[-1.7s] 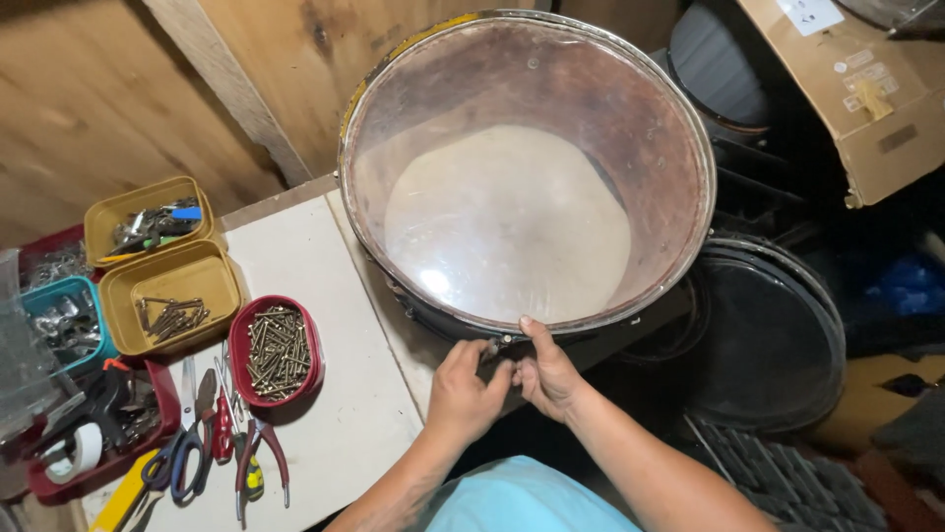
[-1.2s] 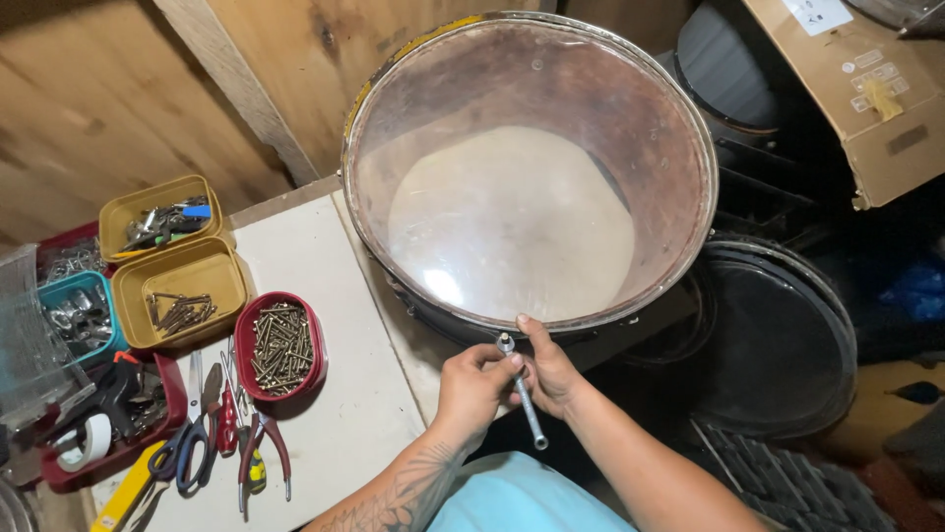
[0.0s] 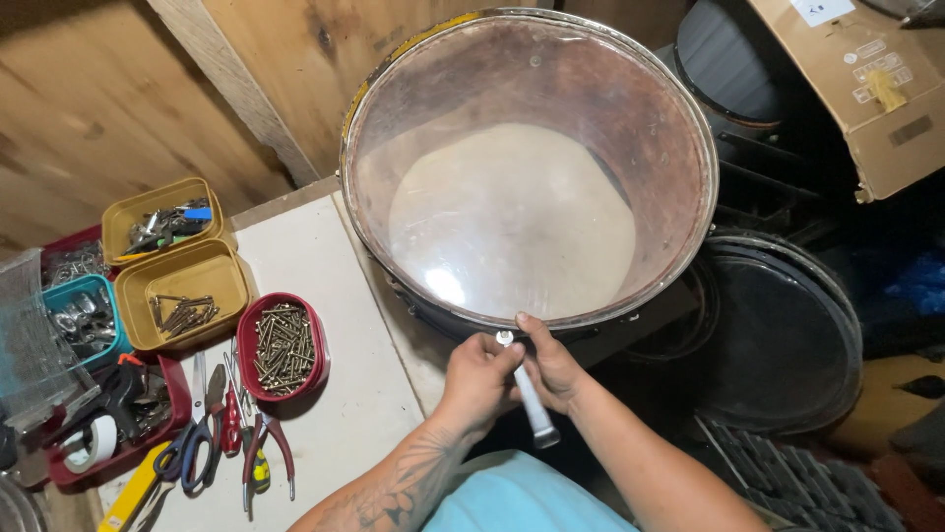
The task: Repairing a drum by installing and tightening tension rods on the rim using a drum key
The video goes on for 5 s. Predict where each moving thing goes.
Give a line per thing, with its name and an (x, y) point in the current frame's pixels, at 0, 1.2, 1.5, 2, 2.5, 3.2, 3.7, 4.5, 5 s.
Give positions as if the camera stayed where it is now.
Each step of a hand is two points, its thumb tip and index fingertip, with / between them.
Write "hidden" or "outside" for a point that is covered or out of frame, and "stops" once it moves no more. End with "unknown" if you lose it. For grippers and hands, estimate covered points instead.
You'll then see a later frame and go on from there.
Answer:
large drum with clear head: (529, 177) (505, 187) (506, 192) (509, 188) (510, 187) (515, 187) (515, 188) (534, 190) (538, 191)
silver socket wrench drum key: (526, 390) (427, 361) (428, 363) (427, 359) (429, 358) (427, 360) (430, 362) (537, 393) (540, 384)
left hand: (521, 346)/(505, 355) (447, 296)/(445, 309) (448, 297)/(447, 313) (448, 293)/(447, 311) (450, 294)/(449, 311) (453, 296)/(450, 315) (455, 290)/(453, 313) (531, 357)/(525, 357) (523, 351)/(520, 355)
right hand: (518, 316)/(490, 345) (517, 305)/(487, 344) (500, 339)/(516, 336) (501, 334)/(508, 336) (503, 330)/(514, 335) (567, 318)/(535, 339) (517, 312)/(498, 323) (522, 322)/(511, 357) (520, 319)/(513, 351)

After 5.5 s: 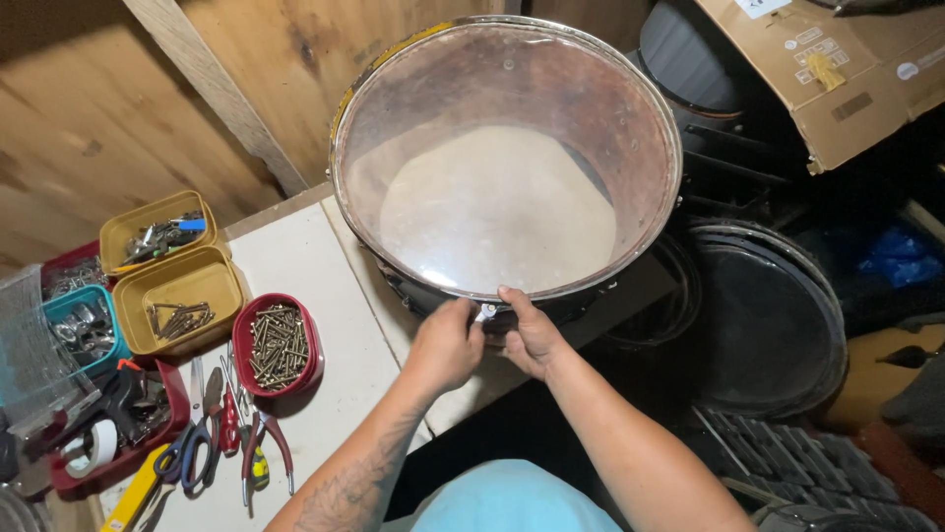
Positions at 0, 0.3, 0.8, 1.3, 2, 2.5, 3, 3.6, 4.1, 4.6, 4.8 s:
silver socket wrench drum key: (480, 316) (446, 313) (482, 316) (487, 315) (518, 358) (477, 313) (508, 359) (528, 343) (512, 354) (479, 314) (484, 356)
left hand: (479, 327)/(478, 317) (453, 324)/(441, 306) (498, 307)/(482, 316) (489, 319)/(485, 313) (500, 322)/(499, 327) (475, 330)/(469, 322) (498, 324)/(498, 328) (502, 314)/(505, 321) (499, 316)/(501, 328) (473, 324)/(466, 322) (486, 330)/(485, 329)
right hand: (497, 290)/(478, 306) (499, 285)/(484, 303) (499, 287)/(492, 318) (499, 281)/(482, 293) (501, 295)/(487, 321) (497, 287)/(478, 303) (500, 288)/(486, 320) (498, 291)/(496, 324) (500, 292)/(481, 322) (497, 285)/(478, 308) (498, 290)/(484, 309)

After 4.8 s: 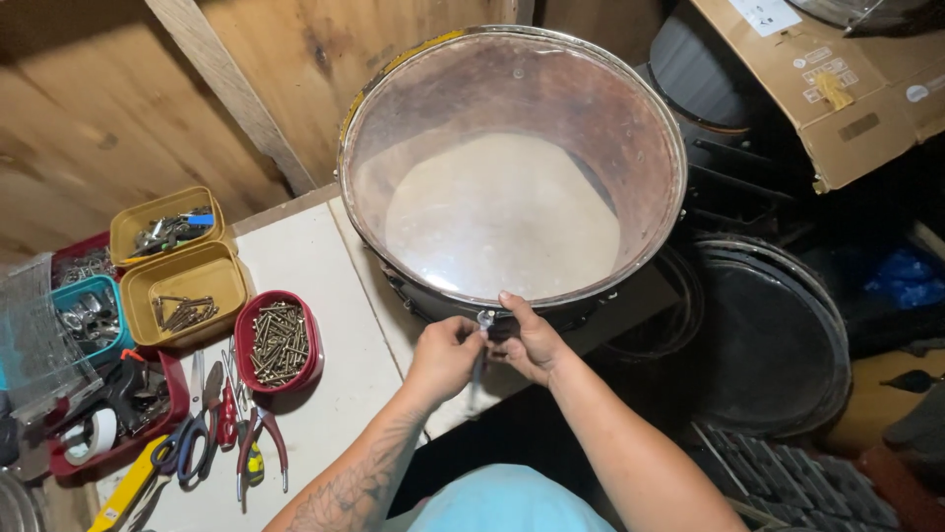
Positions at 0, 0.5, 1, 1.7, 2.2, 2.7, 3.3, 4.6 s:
silver socket wrench drum key: (480, 362) (526, 352) (510, 363) (500, 369) (534, 334) (471, 316) (434, 321) (475, 322)
left hand: (483, 336)/(482, 335) (504, 324)/(509, 333) (494, 324)/(492, 335) (497, 332)/(495, 335) (505, 310)/(513, 321) (475, 341)/(464, 323) (453, 325)/(444, 335) (472, 331)/(471, 333)
right hand: (497, 297)/(482, 315) (499, 296)/(500, 335) (493, 289)/(476, 324) (499, 296)/(478, 324) (502, 295)/(497, 327) (494, 291)/(475, 313) stops

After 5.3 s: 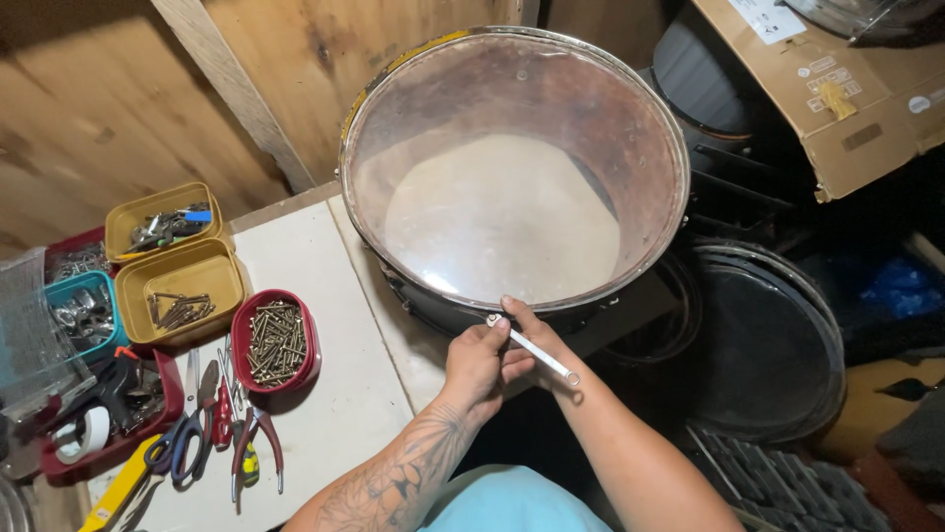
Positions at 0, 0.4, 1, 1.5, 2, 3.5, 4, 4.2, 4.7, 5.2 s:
silver socket wrench drum key: (533, 350) (479, 330) (497, 373) (535, 349) (477, 321) (529, 359) (527, 354) (483, 329) (427, 318) (363, 329)
left hand: (501, 323)/(509, 331) (489, 335)/(483, 333) (496, 335)/(490, 333) (507, 323)/(514, 332) (475, 329)/(472, 323) (500, 328)/(507, 336) (507, 318)/(507, 334) (494, 338)/(486, 335) (431, 326)/(417, 323) (379, 326)/(371, 333)
right hand: (501, 300)/(497, 333) (501, 296)/(479, 316) (501, 298)/(476, 325) (500, 296)/(486, 330) (498, 290)/(475, 313) (506, 303)/(507, 343) (506, 306)/(495, 344) (500, 294)/(481, 322) (505, 291)/(476, 309) (516, 340)/(499, 353)

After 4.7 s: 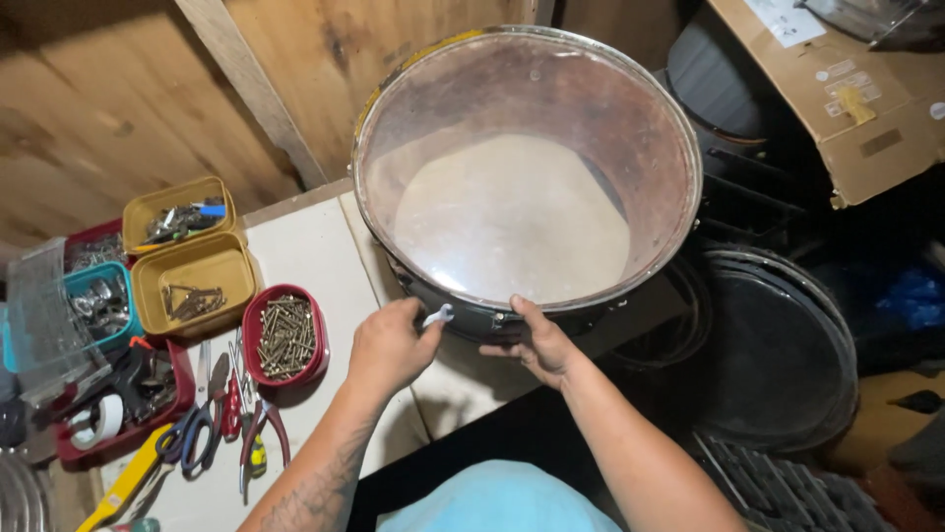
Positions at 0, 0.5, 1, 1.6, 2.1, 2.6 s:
large drum with clear head: (527, 182) (519, 185) (512, 190) (477, 192) (481, 192) (487, 190)
silver socket wrench drum key: (434, 318) (370, 327) (352, 221) (390, 369) (428, 373) (427, 377)
left hand: (438, 326)/(424, 323) (386, 325)/(378, 332) (372, 226)/(363, 240) (438, 301)/(414, 332) (442, 312)/(437, 327) (440, 302)/(436, 327)
right hand: (512, 293)/(483, 310) (522, 342)/(505, 355) (528, 305)/(533, 325) (559, 319)/(546, 353) (516, 309)/(525, 330) (525, 309)/(522, 331)

